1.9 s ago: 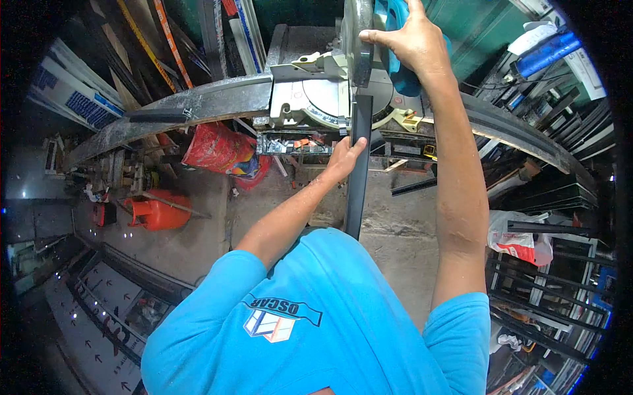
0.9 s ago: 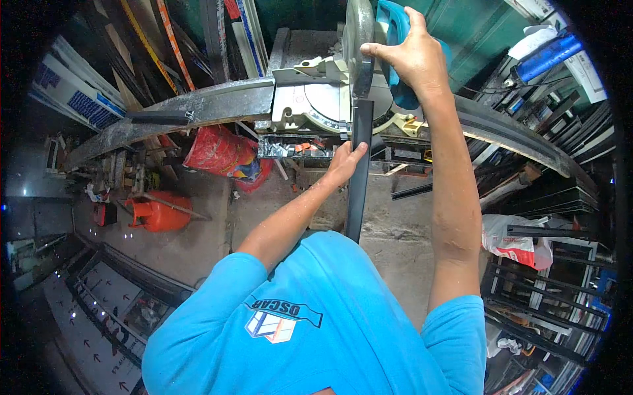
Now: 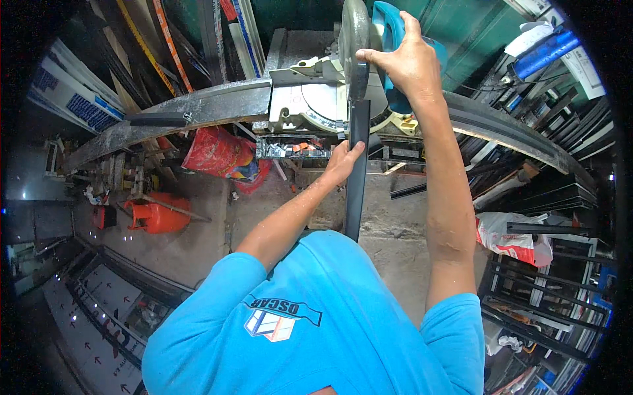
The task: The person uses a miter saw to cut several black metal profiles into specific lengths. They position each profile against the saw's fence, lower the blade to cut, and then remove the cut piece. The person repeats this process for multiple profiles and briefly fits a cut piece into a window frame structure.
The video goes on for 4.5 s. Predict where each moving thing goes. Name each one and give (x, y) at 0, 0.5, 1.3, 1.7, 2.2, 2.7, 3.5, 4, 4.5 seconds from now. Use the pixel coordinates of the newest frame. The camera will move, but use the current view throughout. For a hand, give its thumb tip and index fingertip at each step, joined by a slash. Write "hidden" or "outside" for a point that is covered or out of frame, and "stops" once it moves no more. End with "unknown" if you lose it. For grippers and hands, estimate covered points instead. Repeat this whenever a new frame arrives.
black metal profile: (357, 173) (357, 173) (324, 173) (270, 163) (328, 159) (341, 167) (358, 172) stops
miter saw head with teal handle: (376, 53) (377, 55) (373, 16) (372, 5) (372, 5) (372, 5) outside outside (372, 20)
left hand: (361, 141)/(359, 152) (362, 141)/(359, 153) (308, 134)/(319, 140) (217, 167)/(239, 164) (315, 181)/(306, 158) (343, 144)/(343, 146) (362, 147)/(360, 157) stops
right hand: (357, 55)/(405, 17) (358, 57)/(405, 18) (359, 5)/outside (363, 110)/(353, 80) (312, 171)/(319, 140) (348, 54)/(357, 14) outside outside (368, 6)/outside

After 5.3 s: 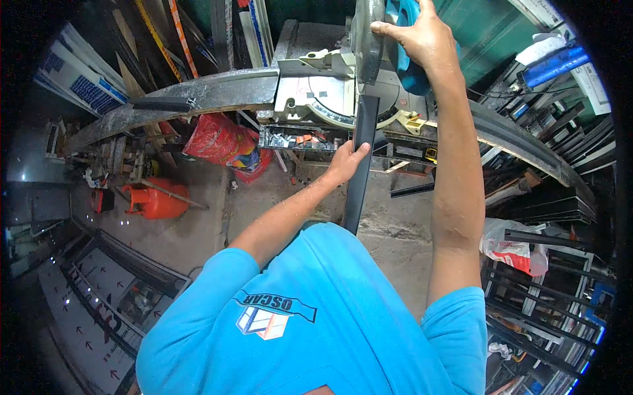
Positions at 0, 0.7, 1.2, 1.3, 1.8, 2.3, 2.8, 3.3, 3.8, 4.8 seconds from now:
black metal profile: (360, 168) (361, 167) (361, 167) (361, 167) (361, 167) (361, 167) (360, 167) (360, 167) (322, 161) (274, 93)
miter saw head with teal handle: (388, 38) (387, 40) (387, 45) (386, 46) (385, 46) (385, 50) (385, 51) (385, 49) (394, 22) (414, 28)
left hand: (367, 144)/(364, 151) (367, 144)/(364, 151) (367, 144)/(364, 151) (368, 144)/(365, 151) (367, 143)/(364, 152) (368, 144)/(364, 151) (368, 144)/(365, 151) (367, 144)/(364, 151) (315, 141)/(324, 143) (319, 98)/(315, 88)
right hand: (380, 25)/(419, 1) (380, 28)/(416, 2) (379, 33)/(414, 4) (382, 30)/(413, 7) (371, 42)/(418, 14) (372, 46)/(420, 17) (370, 51)/(419, 22) (370, 43)/(417, 14) outside (306, 161)/(311, 154)

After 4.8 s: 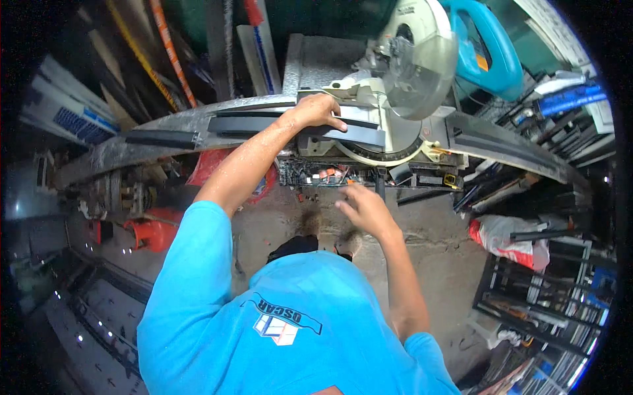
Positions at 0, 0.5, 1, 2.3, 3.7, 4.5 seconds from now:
black metal profile: (292, 124) (296, 118) (294, 107) stops
miter saw head with teal handle: (443, 54) (443, 54) (433, 57) (393, 61) (445, 86) (442, 87)
left hand: (344, 130)/(335, 117) (349, 115)/(339, 103) (322, 114)/(324, 100) (327, 117)/(323, 100) (332, 112)/(330, 100) (333, 113)/(329, 100)
right hand: (340, 205)/(342, 194) (381, 224)/(385, 213) outside outside (497, 80)/(472, 101) (494, 81)/(470, 100)

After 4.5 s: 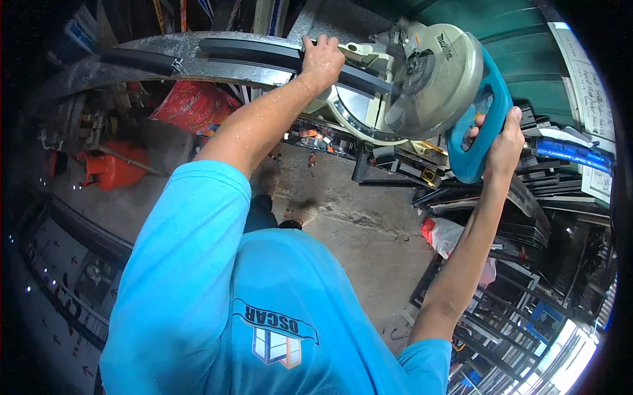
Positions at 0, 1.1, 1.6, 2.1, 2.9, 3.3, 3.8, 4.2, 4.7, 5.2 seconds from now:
black metal profile: (295, 59) (293, 59) (293, 58) (285, 80) (286, 64) (284, 69) (287, 54) (290, 52) stops
miter saw head with teal handle: (451, 89) (445, 90) (454, 72) (448, 57) (447, 54) (440, 49) (425, 40) (409, 37) stops
left hand: (332, 74)/(333, 61) (332, 68)/(332, 60) (330, 78)/(334, 64) (312, 101)/(315, 85) (245, 37)/(234, 45) (263, 49)/(250, 55) (315, 72)/(322, 57) (318, 70)/(319, 54) stops
right hand: (517, 107)/(487, 112) (514, 113)/(483, 116) (517, 56)/(503, 78) (512, 40)/(503, 61) (518, 42)/(506, 60) (517, 35)/(508, 52) (506, 15)/(504, 25) (501, 10)/(494, 12) (497, 17)/(489, 9) (500, 17)/(493, 13)

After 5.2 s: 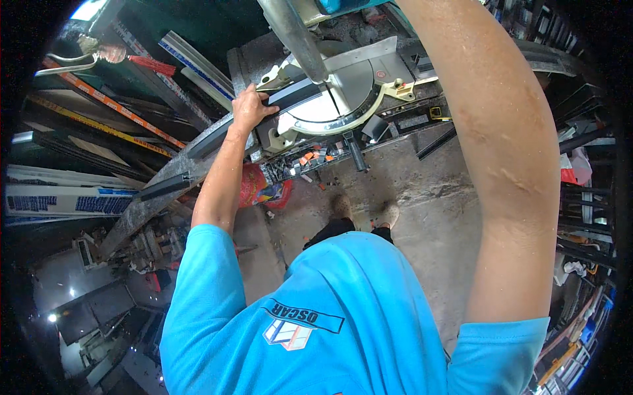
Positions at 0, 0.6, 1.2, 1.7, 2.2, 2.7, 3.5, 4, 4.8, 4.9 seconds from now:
miter saw head with teal handle: (305, 22) (313, 18) (312, 32) (311, 38) (319, 31) (316, 39) (313, 33) (312, 36) stops
right hand: outside outside outside outside outside outside/(367, 17) outside/(365, 11) outside/(364, 13) outside/(365, 17) outside/(366, 19)

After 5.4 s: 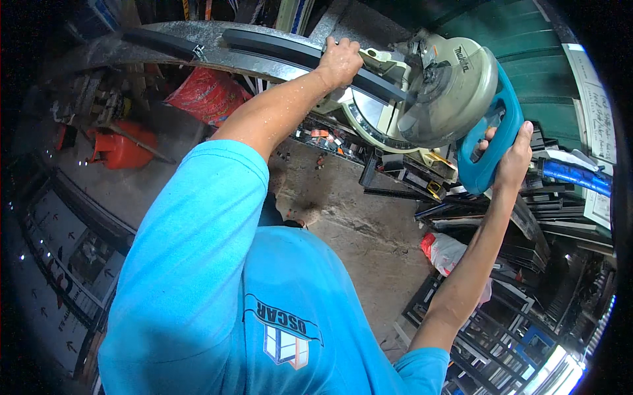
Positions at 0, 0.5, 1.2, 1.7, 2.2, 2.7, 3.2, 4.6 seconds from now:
black metal profile: (315, 57) (315, 58) (314, 57) (306, 57) (294, 66) (321, 133) (245, 227) (294, 323)
black metal profile: (159, 43) (159, 43) (159, 43) (159, 43) (159, 43) (159, 43) (159, 43) (114, 169)
miter saw head with teal handle: (464, 98) (464, 100) (461, 103) (461, 105) (481, 91) (517, 94) (517, 94) hidden
left hand: (343, 72)/(350, 64) (343, 71)/(349, 63) (342, 71)/(347, 63) (333, 74)/(340, 65) (312, 79)/(319, 62) (325, 133)/(340, 109) (248, 227)/(251, 206) (300, 323)/(290, 325)
right hand: (531, 124)/(495, 129) (528, 125)/(492, 131) (521, 129)/(486, 133) (522, 121)/(489, 124) (537, 101)/(536, 96) (410, 188)/(413, 175) (314, 219)/(319, 215) (133, 152)/(135, 159)

